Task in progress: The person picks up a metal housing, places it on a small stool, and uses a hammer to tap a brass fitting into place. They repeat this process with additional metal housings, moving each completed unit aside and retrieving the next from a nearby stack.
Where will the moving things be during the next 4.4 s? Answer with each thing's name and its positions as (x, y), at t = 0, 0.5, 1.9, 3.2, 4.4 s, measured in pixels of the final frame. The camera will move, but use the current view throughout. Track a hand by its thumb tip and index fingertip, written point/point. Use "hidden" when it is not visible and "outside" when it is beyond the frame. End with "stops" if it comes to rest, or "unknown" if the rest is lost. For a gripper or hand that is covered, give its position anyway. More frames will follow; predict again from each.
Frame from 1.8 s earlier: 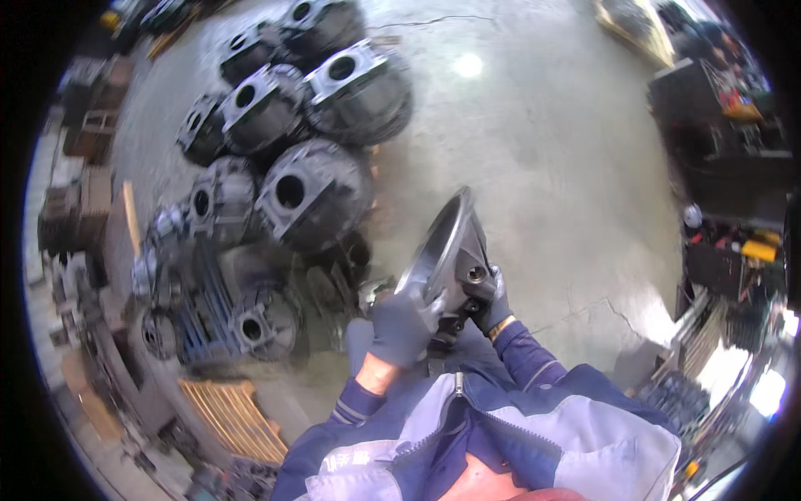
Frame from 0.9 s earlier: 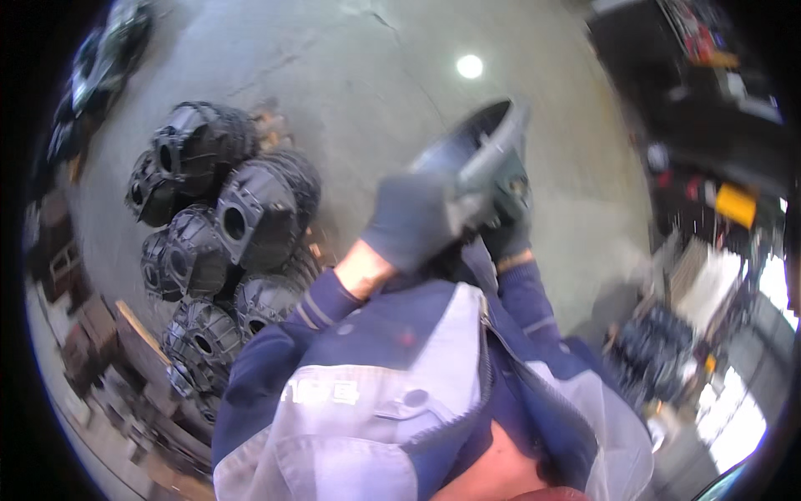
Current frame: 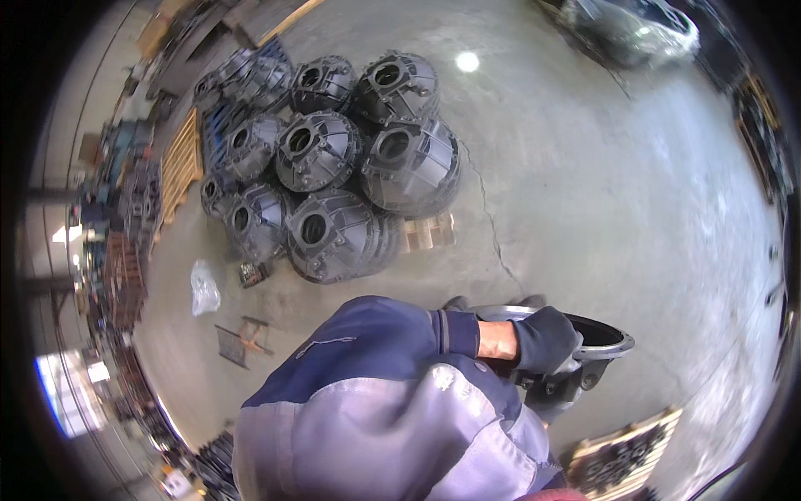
gray metal bell housing: (569, 354) (622, 124) (412, 41) (397, 84) (391, 78)
left hand: (570, 364)/(560, 351) (615, 116)/(600, 121) (449, 62)/(451, 73) (535, 22)/(543, 24) (628, 164)/(636, 157)
right hand: (574, 375)/(573, 357) (626, 159)/(628, 144) (390, 24)/(393, 33) (406, 63)/(398, 70) (456, 71)/(451, 72)

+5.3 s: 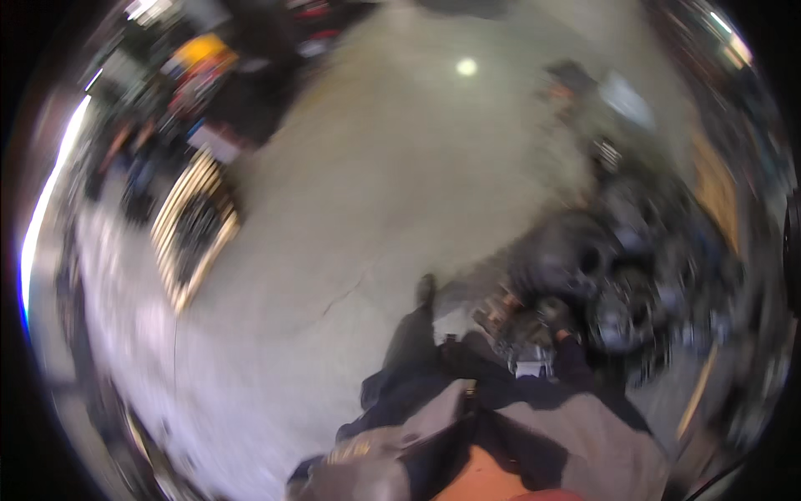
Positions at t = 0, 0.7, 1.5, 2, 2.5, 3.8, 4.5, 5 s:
gray metal bell housing: (674, 200) (674, 200) (674, 200) (674, 200) (674, 200) (640, 154) (639, 173) (641, 176)
left hand: (354, 418)/(351, 421) (376, 175)/(362, 182) (555, 25)/(550, 27) (571, 45)/(565, 42) (622, 65)/(618, 62) (658, 144)/(657, 145) (658, 163)/(657, 162) (657, 167)/(658, 169)
right hand: (537, 301)/(540, 298) (560, 251)/(560, 251) (588, 183)/(583, 184) (667, 168)/(669, 172) (680, 199)/(677, 198) (641, 153)/(640, 156) (634, 156)/(632, 158) (631, 166)/(632, 166)

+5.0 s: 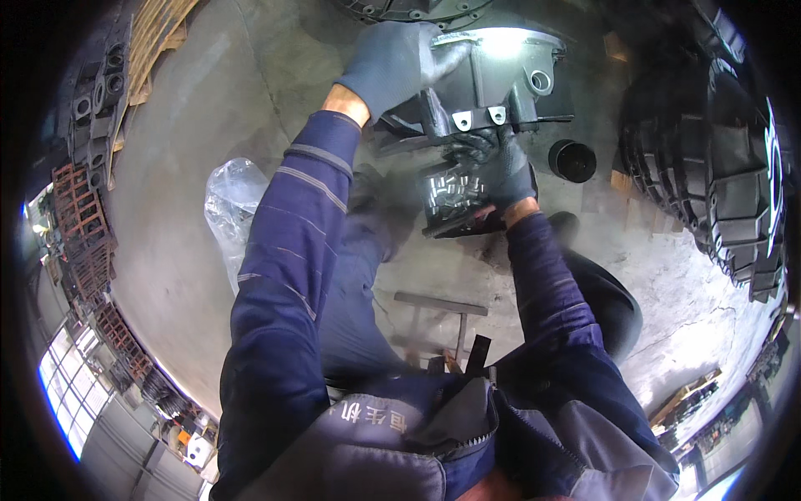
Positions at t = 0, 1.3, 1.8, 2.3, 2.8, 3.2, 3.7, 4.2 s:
gray metal bell housing: (478, 81) (470, 74) (445, 164) stops
small brass bushing: hidden hidden (555, 178) (552, 174) (552, 180) (565, 192) (562, 188) (555, 192)
left hand: (464, 54)/(430, 45) (434, 11)/(404, 29) (552, 189)/(558, 159) (535, 169)/(550, 153) (549, 176)/(553, 144) (552, 193)/(564, 154) (544, 188)/(561, 153) (539, 184)/(563, 149)
right hand: (487, 130)/(471, 125) (494, 177)/(502, 171) (549, 208)/(569, 179) (541, 202)/(564, 160) (537, 201)/(560, 166) (552, 207)/(574, 168) (556, 205)/(568, 175) (556, 204)/(558, 179)

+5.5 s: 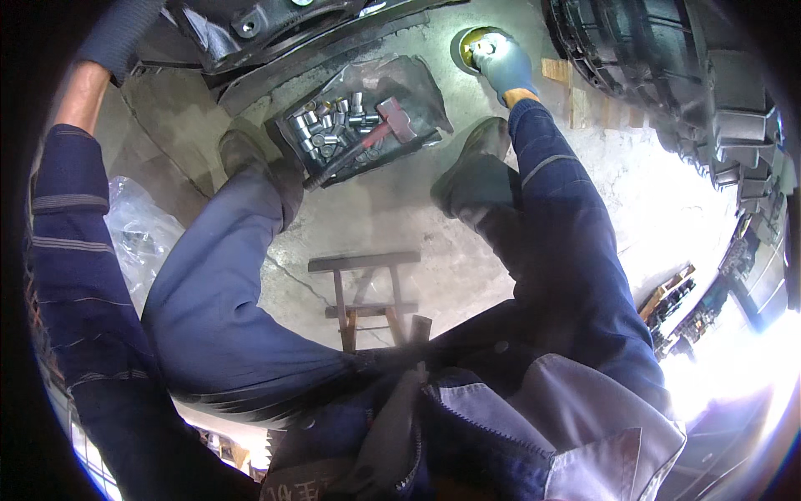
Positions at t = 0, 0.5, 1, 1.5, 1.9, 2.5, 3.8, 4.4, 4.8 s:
gray metal bell housing: (257, 23) outside outside outside outside outside outside outside outside
small brass bushing: (481, 49) (475, 47) (485, 45) outside outside outside outside outside outside
right hand: (477, 46)/(483, 44) (473, 48)/(480, 44) (481, 46)/(488, 39) outside outside outside outside (430, 38)/(449, 24) (346, 148)/(347, 157)

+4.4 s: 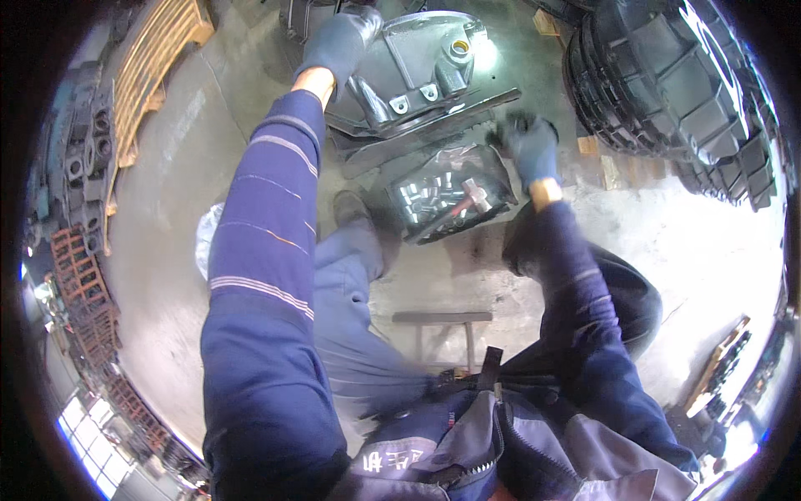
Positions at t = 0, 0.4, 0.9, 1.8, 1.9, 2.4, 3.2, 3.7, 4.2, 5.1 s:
gray metal bell housing: (408, 69) (405, 71) (404, 71) (411, 67) (410, 67) (409, 69) (404, 108) (400, 105) (411, 69) (407, 86)
red-handled hammer: (456, 209) (458, 209) (463, 208) (535, 44) (491, 62) (491, 51) (473, 201) (461, 195) stops
steel driver punch: hidden hidden hidden hidden hidden hidden hidden hidden (469, 172) (463, 43)
right hand: (497, 128)/(507, 118) (436, 217)/(436, 226) (441, 214)/(439, 219) (528, 100)/(549, 104) (517, 104)/(538, 104) (513, 97)/(536, 94) (482, 214)/(481, 228) (453, 192)/(465, 188) (456, 171)/(466, 178) (474, 40)/(487, 41)

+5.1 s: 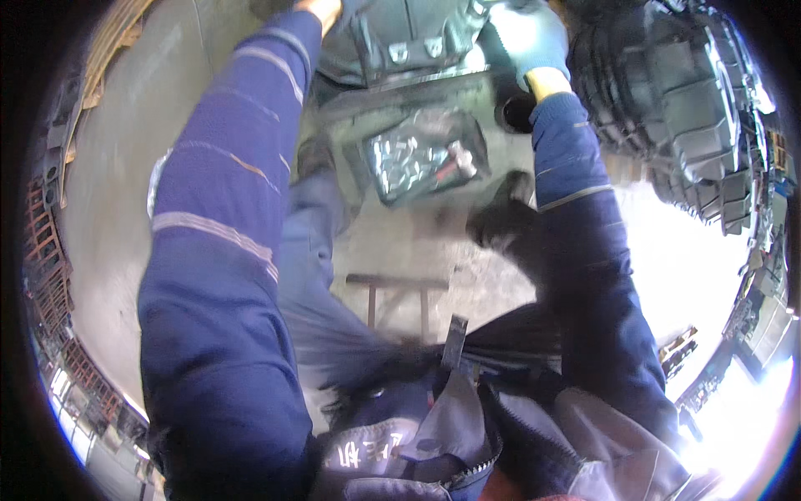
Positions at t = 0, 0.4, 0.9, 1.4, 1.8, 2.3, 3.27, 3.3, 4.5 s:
gray metal bell housing: (407, 38) (402, 32) (414, 21) (414, 20) (415, 21) (413, 23) (414, 24) stops
red-handled hammer: (444, 170) (446, 173) (463, 175) hidden hidden hidden hidden hidden hidden
right hand: (492, 7)/(503, 12) (423, 182)/(424, 186) (448, 187)/(444, 188) (709, 47)/(703, 34) (684, 27)/(681, 33) (655, 22)/(657, 15) (623, 40)/(634, 41) (647, 24)/(657, 27) (625, 7)/(638, 12)

